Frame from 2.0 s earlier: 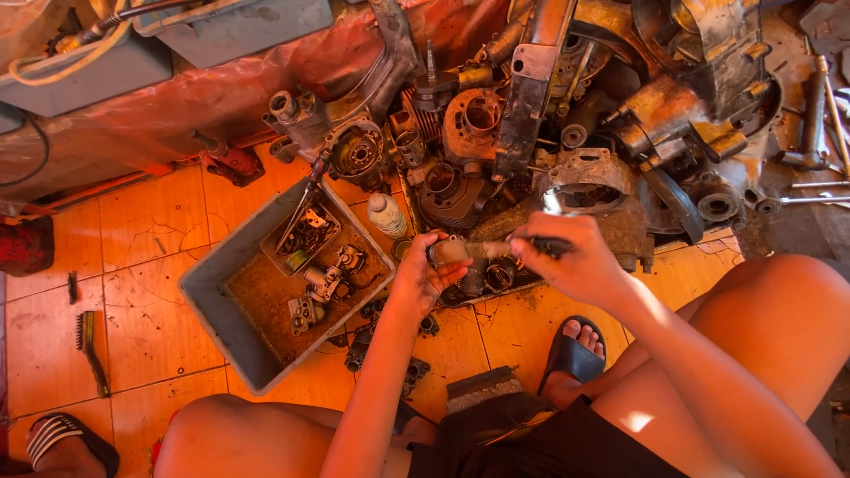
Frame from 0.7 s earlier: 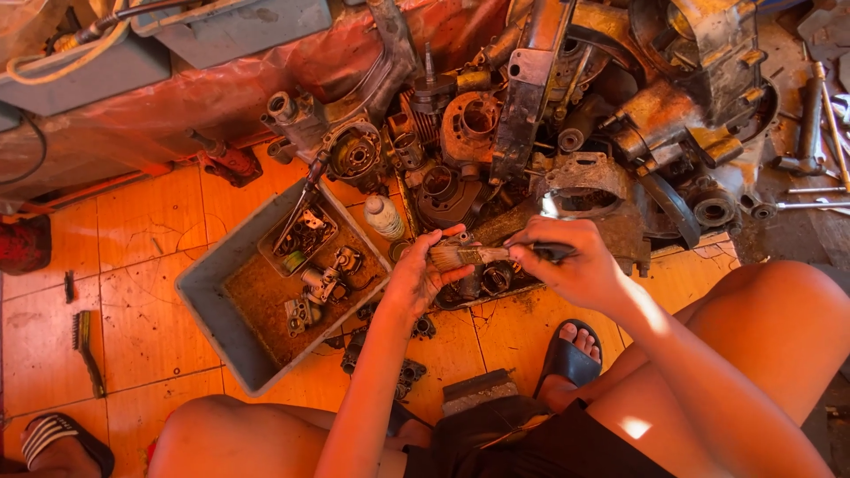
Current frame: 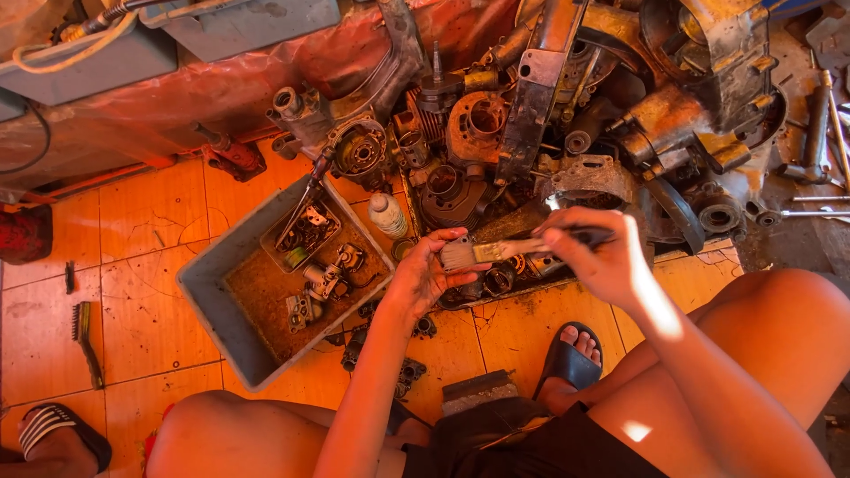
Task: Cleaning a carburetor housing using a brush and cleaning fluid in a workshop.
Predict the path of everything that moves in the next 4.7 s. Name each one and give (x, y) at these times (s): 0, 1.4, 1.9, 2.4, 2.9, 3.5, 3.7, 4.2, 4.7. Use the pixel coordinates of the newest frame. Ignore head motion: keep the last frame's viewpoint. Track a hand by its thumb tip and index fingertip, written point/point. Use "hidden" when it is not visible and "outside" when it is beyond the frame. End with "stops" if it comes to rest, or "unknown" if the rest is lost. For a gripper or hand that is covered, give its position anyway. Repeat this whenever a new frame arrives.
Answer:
small metal carburetor housing: (456, 256) (460, 247) (454, 248) (451, 242) (445, 243) (445, 239) stops
paintbrush with dark-tipped handle: (525, 246) (516, 251) (530, 253) (522, 250) (518, 255) (504, 257) (519, 253) (522, 244) (522, 253)
left hand: (442, 243)/(460, 234) (452, 243)/(466, 228) (424, 229)/(459, 224) (415, 225)/(455, 219) (415, 226)/(444, 224) (418, 225)/(447, 215) (419, 225)/(448, 218) (428, 216)/(454, 211) (438, 229)/(444, 208)
right hand: (544, 235)/(542, 251) (522, 248)/(529, 258) (536, 254)/(542, 252) (536, 246)/(533, 255) (523, 248)/(526, 258) (514, 255)/(516, 274) (528, 247)/(536, 266) (540, 243)/(533, 255) (546, 243)/(534, 267)

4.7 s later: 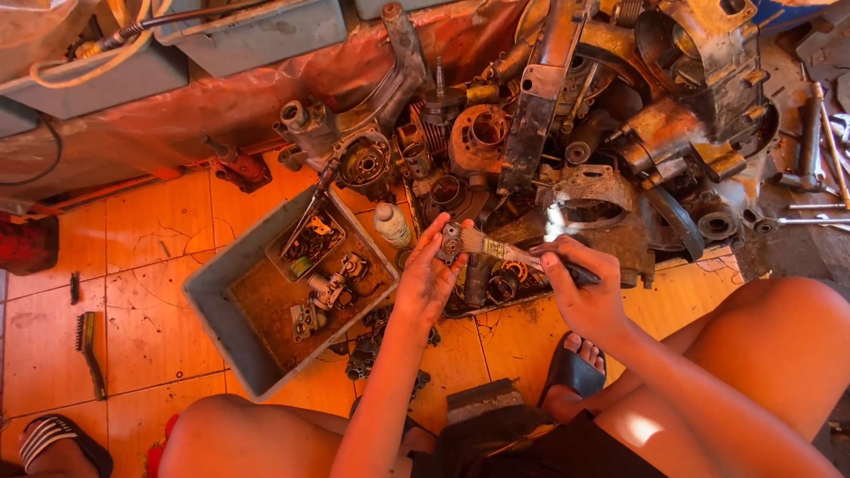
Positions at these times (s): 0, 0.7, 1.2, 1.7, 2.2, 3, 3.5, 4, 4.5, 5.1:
paintbrush with dark-tipped handle: (525, 258) (518, 270) (535, 256) (516, 280) (533, 252) (535, 251) (491, 290) (495, 293) (494, 294) (487, 294)
left hand: (442, 236)/(447, 216) (434, 233)/(453, 218) (442, 237)/(453, 227) (445, 237)/(460, 230) (431, 240)/(457, 245) (424, 233)/(464, 233) (408, 241)/(452, 234) (400, 243)/(454, 232) (405, 242)/(458, 231) (408, 244)/(457, 235)
right hand: (548, 248)/(536, 272) (526, 268)/(529, 289) (547, 251)/(552, 273) (521, 286)/(525, 305) (542, 260)/(542, 274) (546, 268)/(544, 272) (493, 307)/(500, 308) (498, 322)/(501, 314) (494, 316)/(504, 316) (488, 313)/(500, 316)

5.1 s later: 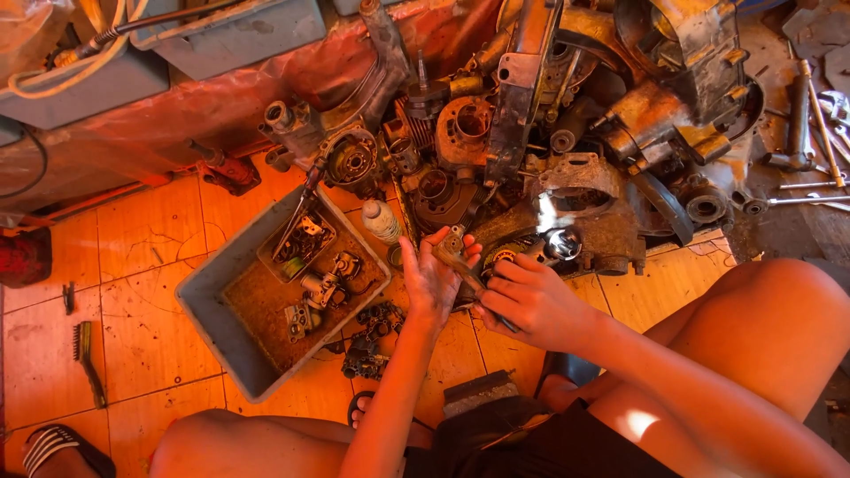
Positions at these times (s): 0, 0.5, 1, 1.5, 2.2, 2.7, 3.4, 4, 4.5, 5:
paintbrush with dark-tipped handle: (475, 285) (470, 285) (487, 278) (497, 269) (497, 269) (513, 268) (526, 240) (536, 237) (543, 234) (527, 238)
left hand: (398, 240)/(448, 229) (396, 240)/(448, 227) (388, 238)/(441, 227) (384, 236)/(442, 225) (379, 236)/(449, 225) (384, 233)/(444, 223) (456, 241)/(459, 229) (479, 254)/(460, 231) (482, 253)/(449, 213) (478, 257)/(437, 206)
right hand: (477, 305)/(490, 307) (471, 311)/(479, 304) (488, 293)/(499, 296) (503, 281)/(510, 284) (506, 266)/(516, 279) (517, 258)/(523, 277) (541, 236)/(540, 258) (547, 227)/(555, 249) (551, 219)/(561, 240) (532, 239)/(539, 247)

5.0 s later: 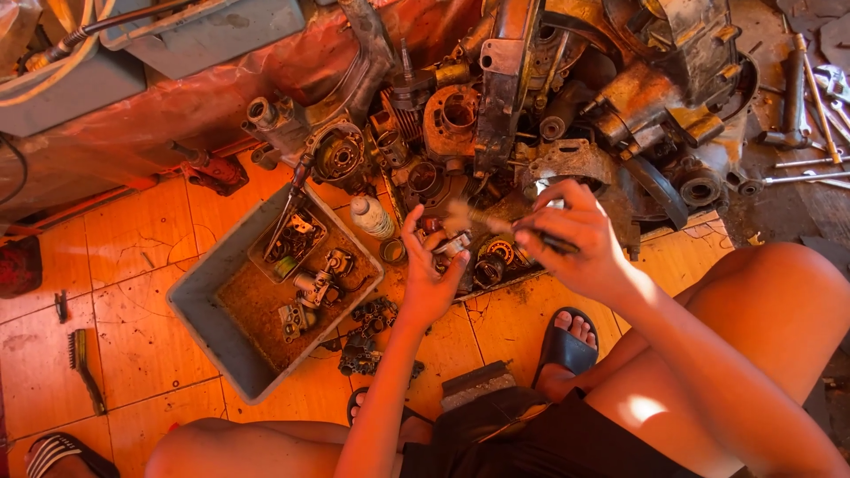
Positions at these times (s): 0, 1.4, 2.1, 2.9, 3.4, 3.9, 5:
small metal carburetor housing: (448, 244) (420, 264) (428, 247) (430, 235) (432, 234) (444, 248) (444, 267)
paintbrush with dark-tipped handle: (511, 230) (501, 252) (497, 252) (522, 226) (510, 236) (532, 247) (523, 248)
left hand: (464, 251)/(420, 201) (387, 229)/(455, 216) (405, 237)/(434, 225) (426, 231)/(430, 210) (424, 228)/(434, 209) (441, 247)/(454, 220) (421, 259)/(443, 245)
right hand: (517, 232)/(525, 239) (513, 249)/(518, 257) (506, 255)/(516, 267) (534, 216)/(536, 230) (522, 224)/(534, 247) (552, 229)/(550, 254) (545, 247)/(546, 253)

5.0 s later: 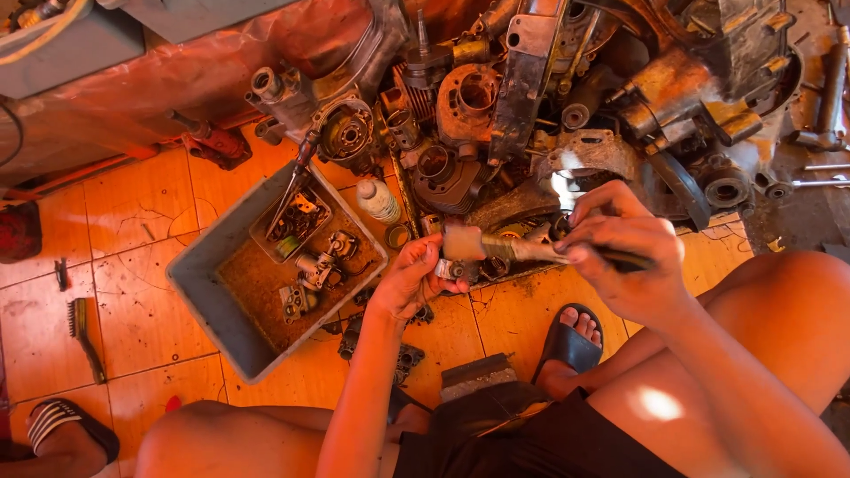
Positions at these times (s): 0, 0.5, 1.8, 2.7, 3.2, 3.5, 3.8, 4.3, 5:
small metal carburetor housing: (450, 260) (458, 253) (434, 246) (435, 252) (448, 252) (455, 258) (455, 252) (446, 259) (461, 275)
paintbrush with dark-tipped handle: (539, 251) (537, 252) (533, 256) (517, 271) (535, 238) (532, 249) (528, 240) (513, 215) (499, 271)
left hand: (427, 251)/(451, 236) (442, 233)/(473, 241) (426, 223)/(452, 253) (427, 220)/(467, 235) (438, 222)/(466, 236) (446, 238)/(467, 232) (441, 243)/(457, 228) (412, 226)/(441, 227) (432, 267)/(460, 240)
right hand: (563, 251)/(563, 257) (557, 265)/(555, 266) (554, 265)/(553, 274) (528, 278)/(531, 278) (548, 240)/(551, 250) (538, 240)/(544, 255) (537, 232)/(543, 246) (499, 263)/(513, 253) (464, 283)/(464, 272)

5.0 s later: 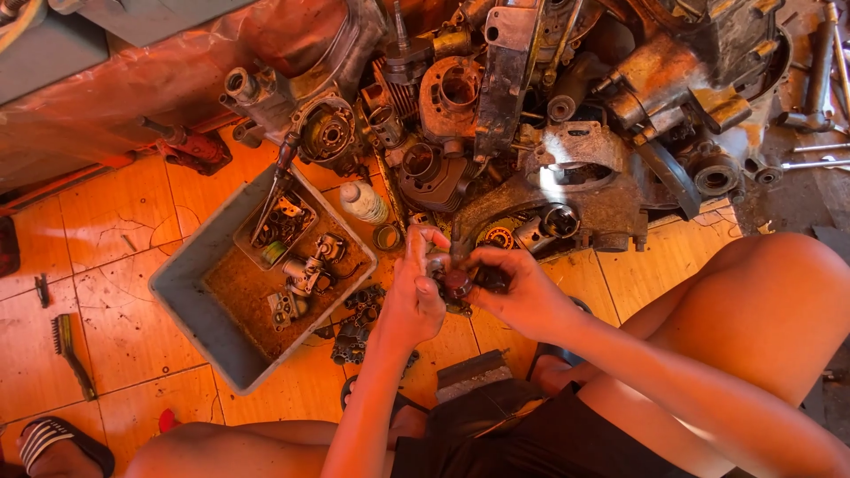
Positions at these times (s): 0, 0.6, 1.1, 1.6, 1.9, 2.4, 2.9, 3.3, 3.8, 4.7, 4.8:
small metal carburetor housing: (450, 281) (454, 287) (455, 288) (460, 288) (447, 291) (405, 274) (409, 271) (415, 272) (425, 272) stops
paintbrush with dark-tipped handle: (489, 275) (491, 253) (481, 266) (475, 234) (492, 221) (492, 268) (503, 225) (496, 253) (500, 259) (506, 247) (504, 247)
left hand: (418, 278)/(448, 244) (409, 264)/(454, 248) (401, 263)/(449, 249) (442, 282)/(453, 254) (424, 253)/(444, 229) (373, 256)/(394, 260) (372, 252)/(399, 257) (377, 244)/(405, 258) (389, 245)/(411, 258) (391, 241)/(416, 250) (390, 248)/(414, 255)
right hand: (453, 289)/(453, 277) (469, 255)/(466, 257) (455, 279)/(458, 275) (477, 241)/(476, 248) (495, 234)/(482, 218) (517, 249)/(513, 257) (519, 214)/(507, 225) (508, 231)/(506, 243) (508, 243)/(506, 262) (512, 225)/(506, 251) (512, 223)/(508, 245)

